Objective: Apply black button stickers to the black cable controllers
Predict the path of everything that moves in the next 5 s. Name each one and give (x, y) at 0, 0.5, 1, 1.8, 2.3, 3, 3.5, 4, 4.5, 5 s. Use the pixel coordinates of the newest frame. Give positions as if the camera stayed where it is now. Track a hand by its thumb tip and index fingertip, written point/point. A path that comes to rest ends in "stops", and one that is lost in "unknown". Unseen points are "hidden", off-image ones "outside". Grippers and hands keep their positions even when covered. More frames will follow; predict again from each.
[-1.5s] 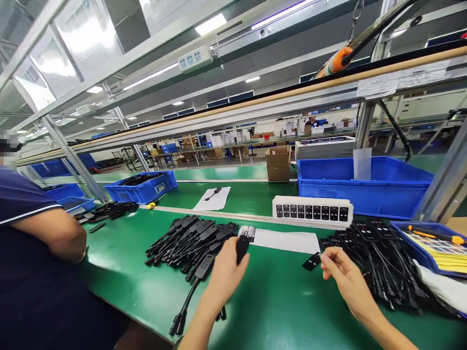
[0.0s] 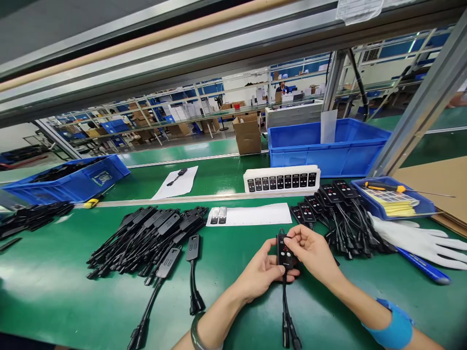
black cable controller: (283, 254) (283, 253) (277, 247) (287, 227) (297, 215) stops
black cable controller: (193, 248) (193, 248) (193, 248) (193, 248) (193, 248) (226, 243) (254, 240) (277, 251) (280, 253) (282, 254)
black button sticker: (286, 252) (286, 252) (277, 246) (286, 225) hidden hidden hidden hidden hidden hidden
black button sticker: (223, 216) (223, 216) (223, 216) (223, 216) (223, 216) (271, 228) (283, 242) (282, 250) stops
left hand: (292, 266)/(285, 245) (294, 267)/(286, 246) (272, 241)/(279, 243) (271, 242)/(270, 225) (274, 252)/(267, 227) (203, 241)/(198, 230) (263, 240)/(257, 244) (288, 270)/(279, 244) (290, 275)/(284, 248) (290, 269)/(285, 248)
right hand: (283, 238)/(288, 241) (283, 239)/(289, 241) (273, 261)/(273, 231) (289, 235)/(283, 212) (235, 213)/(235, 212) (279, 221)/(281, 224) (291, 230)/(291, 235) (283, 235)/(287, 238) (282, 238)/(285, 242) (281, 238)/(285, 242)

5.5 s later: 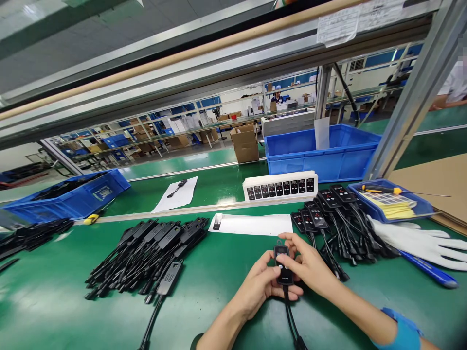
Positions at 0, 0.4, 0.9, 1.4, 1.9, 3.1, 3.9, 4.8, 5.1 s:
black cable controller: (283, 265) (277, 262) (275, 256) (276, 257) (276, 258) (277, 259) (289, 234) hidden hidden
black button sticker: (283, 264) (277, 261) (275, 255) (276, 256) (276, 257) (277, 258) (288, 233) hidden hidden
black button sticker: (217, 223) (217, 223) (217, 223) (217, 223) (217, 223) (217, 223) (217, 223) (215, 238) (226, 240)
white sticker backing sheet: (251, 224) (251, 224) (251, 224) (251, 224) (251, 224) (251, 224) (251, 224) (258, 232) (251, 233)
left hand: (285, 269)/(287, 259) (276, 253)/(281, 249) (275, 253)/(279, 244) (282, 278)/(282, 245) (282, 275)/(283, 247) (280, 269)/(282, 245) (266, 246)/(265, 230) (268, 262)/(265, 234) unknown
right hand: (280, 256)/(278, 239) (278, 260)/(271, 238) (282, 256)/(274, 233) (283, 257)/(275, 235) (282, 258)/(274, 237) (283, 259)/(275, 241) (290, 244)/(287, 221) (215, 228)/(217, 231) (235, 231)/(237, 235)

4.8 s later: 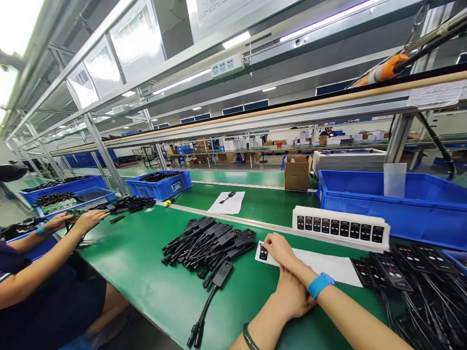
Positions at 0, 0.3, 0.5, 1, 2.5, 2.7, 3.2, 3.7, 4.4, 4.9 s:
black cable controller: (223, 273) (223, 273) (241, 273) (298, 271) (354, 310) (355, 308) (338, 300) (341, 303) (382, 251) hidden
black button sticker: (263, 252) (289, 255) (330, 280) (357, 293) (360, 308) (359, 306) (340, 297) (343, 298) hidden hidden
white sticker backing sheet: (310, 262) (303, 261) (303, 261) (303, 261) (303, 261) (303, 261) (303, 261) (303, 261) (303, 261) (298, 254)
right hand: (264, 242)/(266, 246) (299, 250)/(298, 254) (342, 279)/(341, 280) (365, 284)/(364, 288) (350, 289)/(354, 296) (350, 290)/(355, 295) (336, 314)/(332, 277) (344, 297)/(331, 275) (382, 257)/(372, 246) (324, 264)/(337, 261)

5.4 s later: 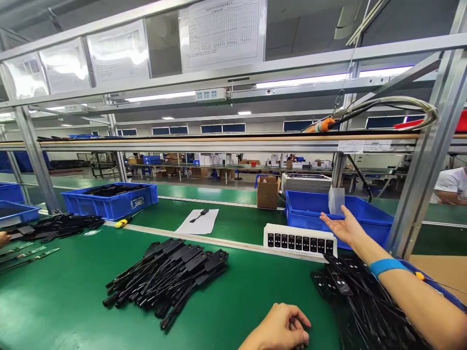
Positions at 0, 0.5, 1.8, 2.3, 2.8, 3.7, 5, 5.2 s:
bunch of black cable controllers: (337, 297) (340, 291) hidden hidden (314, 326) (340, 319) (324, 323) (326, 326)
left hand: (309, 343)/(312, 332) (301, 316)/(296, 295) unknown
right hand: (332, 209)/(322, 213) (322, 298)/(315, 276) unknown

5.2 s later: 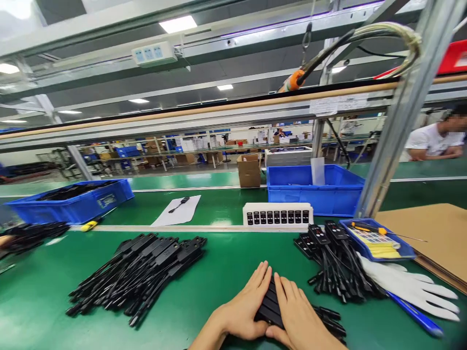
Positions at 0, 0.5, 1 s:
bunch of black cable controllers: (281, 306) (280, 303) (263, 282)
left hand: (264, 331)/(273, 270) (255, 316)/(269, 265) (264, 286)/(269, 263)
right hand: (267, 330)/(268, 279) (269, 324)/(270, 273) (266, 303)/(268, 261)

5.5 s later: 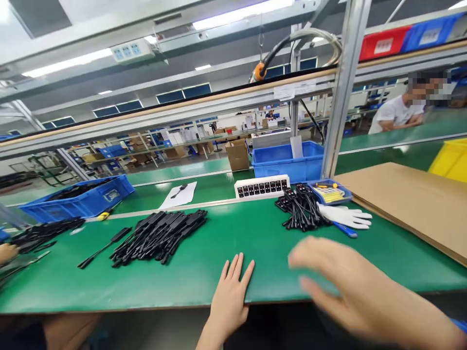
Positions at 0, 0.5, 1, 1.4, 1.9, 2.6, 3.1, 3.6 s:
bunch of black cable controllers: (293, 206) (286, 207) (269, 224) (266, 228) (268, 228) (268, 234) stops
left hand: (237, 302)/(254, 260) (252, 275)/(252, 240) (257, 239)/(261, 221) (261, 244)/(263, 224) (264, 248)/(263, 221) (263, 252)/(265, 226) (262, 243)/(261, 230) (266, 256)/(258, 213)
right hand: (304, 264)/(288, 252) (287, 216)/(275, 204) (272, 219)/(271, 209) (272, 224)/(262, 217) (272, 226)/(260, 222) (276, 214)/(270, 213) (266, 226)/(264, 221) (266, 234)/(261, 221)

